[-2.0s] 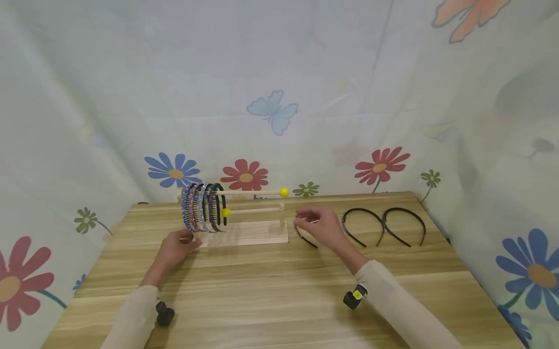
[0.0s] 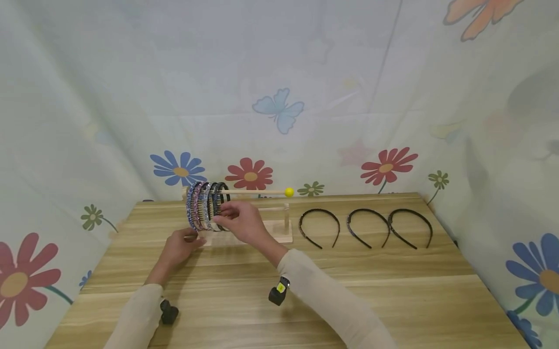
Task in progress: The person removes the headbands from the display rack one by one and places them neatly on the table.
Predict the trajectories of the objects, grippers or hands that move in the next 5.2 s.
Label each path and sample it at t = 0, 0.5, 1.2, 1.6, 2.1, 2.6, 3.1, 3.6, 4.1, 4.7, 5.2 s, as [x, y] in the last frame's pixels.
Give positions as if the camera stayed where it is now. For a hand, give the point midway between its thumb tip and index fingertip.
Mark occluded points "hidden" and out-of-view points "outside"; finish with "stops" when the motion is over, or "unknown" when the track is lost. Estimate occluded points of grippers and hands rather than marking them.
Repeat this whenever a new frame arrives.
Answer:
black headband with dark beads: [219, 204] [231, 199] [240, 193] [247, 190] [270, 183] [293, 180] [324, 183] [354, 195] [389, 211] [420, 231] [437, 251]
right hand: [213, 213] [225, 208] [236, 204] [243, 202] [265, 193] [287, 189] [315, 192] [343, 202] [373, 215] [397, 226] [409, 241]

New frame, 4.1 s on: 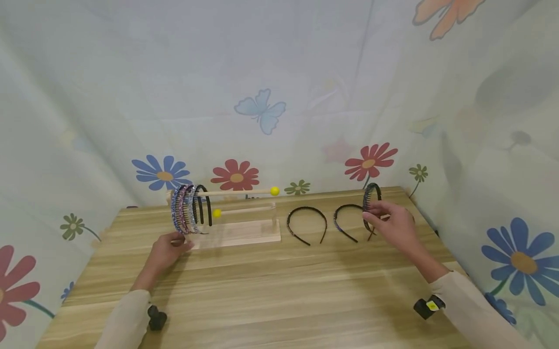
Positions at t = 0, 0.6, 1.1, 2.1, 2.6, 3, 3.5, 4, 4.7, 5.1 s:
black headband with dark beads: [371, 205] [400, 222] [418, 241] [422, 263] stops
right hand: [357, 209] [380, 220] [392, 234] [394, 251] [393, 251] [391, 237] [354, 213] [298, 209] [223, 214] [195, 212]

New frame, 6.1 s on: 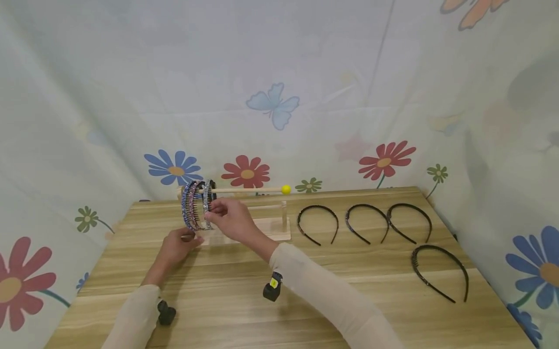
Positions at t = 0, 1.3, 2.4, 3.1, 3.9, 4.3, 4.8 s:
headband with pale blue beads: [208, 203] [235, 188] [271, 176] [302, 176] [348, 198] [365, 219] [383, 244]
right hand: [204, 212] [232, 200] [266, 187] [292, 186] [330, 203] [347, 218] [358, 238]

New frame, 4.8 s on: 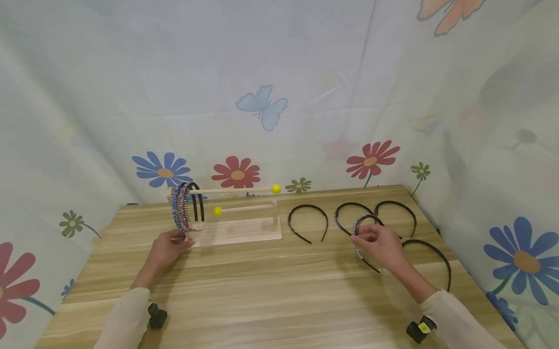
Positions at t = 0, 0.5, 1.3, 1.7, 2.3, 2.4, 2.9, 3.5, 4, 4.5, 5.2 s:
headband with pale blue beads: [370, 239] [377, 255] [378, 265] stops
right hand: [346, 234] [351, 248] [349, 254] [348, 254] [345, 238] [340, 230] [304, 209] [246, 212] [203, 215] [184, 212] [182, 215]

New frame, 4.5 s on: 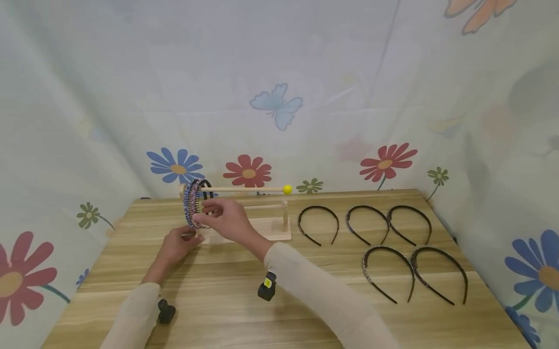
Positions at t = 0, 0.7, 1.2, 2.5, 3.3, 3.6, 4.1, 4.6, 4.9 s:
headband with pink beads: [198, 203] [199, 203] [206, 202] [232, 189] [257, 181] [268, 177] [286, 171] [304, 177] [312, 183]
right hand: [195, 210] [193, 212] [198, 211] [228, 201] [254, 192] [263, 187] [280, 182] [295, 188] [302, 192]

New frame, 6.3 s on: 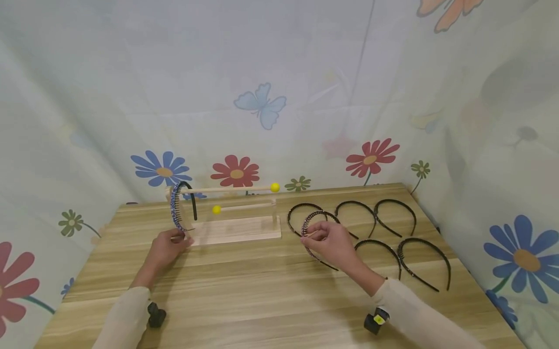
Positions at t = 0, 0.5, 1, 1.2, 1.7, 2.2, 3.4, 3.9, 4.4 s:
headband with pink beads: [321, 237] [323, 254] [325, 262] [325, 263] [325, 266] stops
right hand: [298, 236] [296, 251] [298, 255] [299, 255] [298, 254] [296, 257] [282, 225] [247, 212] [210, 207]

